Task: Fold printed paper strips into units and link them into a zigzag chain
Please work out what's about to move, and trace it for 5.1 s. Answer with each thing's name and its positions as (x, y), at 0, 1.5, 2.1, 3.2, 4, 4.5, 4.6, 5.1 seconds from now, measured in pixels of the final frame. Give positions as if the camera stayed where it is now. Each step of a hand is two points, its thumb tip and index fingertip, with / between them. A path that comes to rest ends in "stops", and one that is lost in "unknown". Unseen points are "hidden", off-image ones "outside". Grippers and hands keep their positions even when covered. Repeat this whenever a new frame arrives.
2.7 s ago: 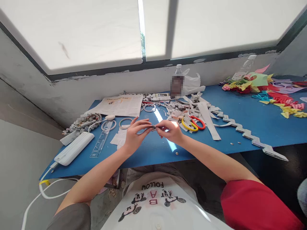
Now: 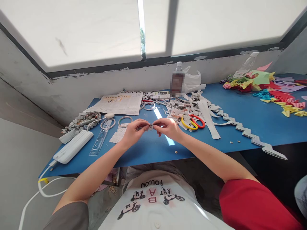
short zigzag newspaper chain: (148, 128) (149, 129) (145, 129) (144, 134) stops
right hand: (152, 127)/(152, 128) (158, 129)/(152, 128) (157, 126)/(156, 123) (152, 125)/(151, 127) (152, 130)/(151, 132) (152, 129)/(151, 130) stops

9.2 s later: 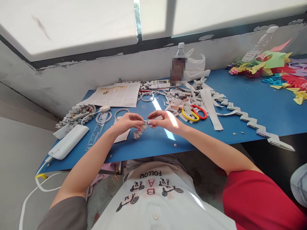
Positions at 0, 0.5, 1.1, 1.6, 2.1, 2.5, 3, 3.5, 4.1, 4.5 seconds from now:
short zigzag newspaper chain: (141, 129) (141, 130) (143, 129) (146, 129) (146, 133) (147, 134) (144, 124) stops
small metal tweezers: hidden hidden hidden (155, 129) (156, 127) (156, 125) stops
left hand: (145, 124)/(143, 123) (146, 125)/(145, 124) (147, 122)/(149, 119) (150, 133)/(148, 132) (148, 139)/(149, 138) (150, 139)/(149, 140) (148, 128)/(146, 128) stops
right hand: (149, 122)/(148, 119) (150, 124)/(149, 122) (150, 122)/(150, 123) (148, 125)/(151, 129) (149, 135)/(151, 134) (149, 135)/(152, 136) (149, 126)/(151, 125) (149, 125)/(150, 123) (150, 126)/(148, 128) (151, 126)/(151, 128)

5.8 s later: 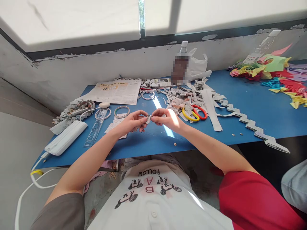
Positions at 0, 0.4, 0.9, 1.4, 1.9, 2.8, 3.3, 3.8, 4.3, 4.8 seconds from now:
short zigzag newspaper chain: (143, 125) (146, 124) (148, 119) (148, 119) (141, 125) stops
right hand: (150, 119)/(152, 120) (150, 121)/(151, 121) (153, 121)/(154, 119) (153, 120)/(152, 120) (158, 120)/(152, 117) (151, 121)/(152, 113) (152, 123)/(151, 113) (149, 118)/(153, 116) (151, 116)/(155, 119) (151, 120)/(152, 121)

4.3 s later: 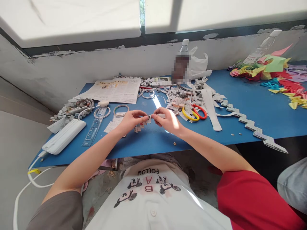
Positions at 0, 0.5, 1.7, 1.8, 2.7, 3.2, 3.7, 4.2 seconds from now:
short zigzag newspaper chain: (142, 125) (142, 125) (140, 123) (140, 123) (148, 118) (149, 119) (150, 119) (152, 123)
left hand: (151, 118)/(148, 119) (152, 119)/(148, 119) (147, 111)/(147, 111) (148, 112)/(147, 113) (149, 117)/(148, 114) (147, 120)/(152, 118) (151, 121)/(151, 119) (152, 121)/(150, 120)
right hand: (151, 116)/(154, 118) (151, 119)/(152, 120) (150, 118)/(152, 119) (149, 118)/(150, 119) (154, 117)/(152, 116) (156, 119)/(152, 118) (154, 120)/(151, 118) (153, 120)/(152, 120)

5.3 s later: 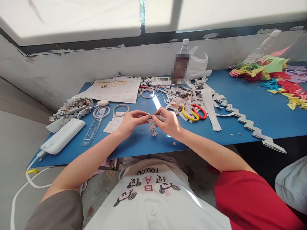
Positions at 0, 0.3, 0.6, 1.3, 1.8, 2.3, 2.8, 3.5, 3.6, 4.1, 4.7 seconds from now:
short zigzag newspaper chain: (152, 127) (147, 130) (142, 130) (150, 128) (153, 128) (151, 127) (151, 127) (150, 122) (150, 122) (149, 123) (146, 126)
right hand: (151, 117)/(156, 119) (150, 119)/(153, 120) (151, 118)/(154, 120) (151, 117)/(155, 120) (151, 115)/(154, 119) (149, 118)/(152, 123) (152, 116)/(153, 119) (151, 114)/(153, 117) (151, 114)/(152, 117) (149, 114)/(151, 117) (151, 116)/(148, 114)

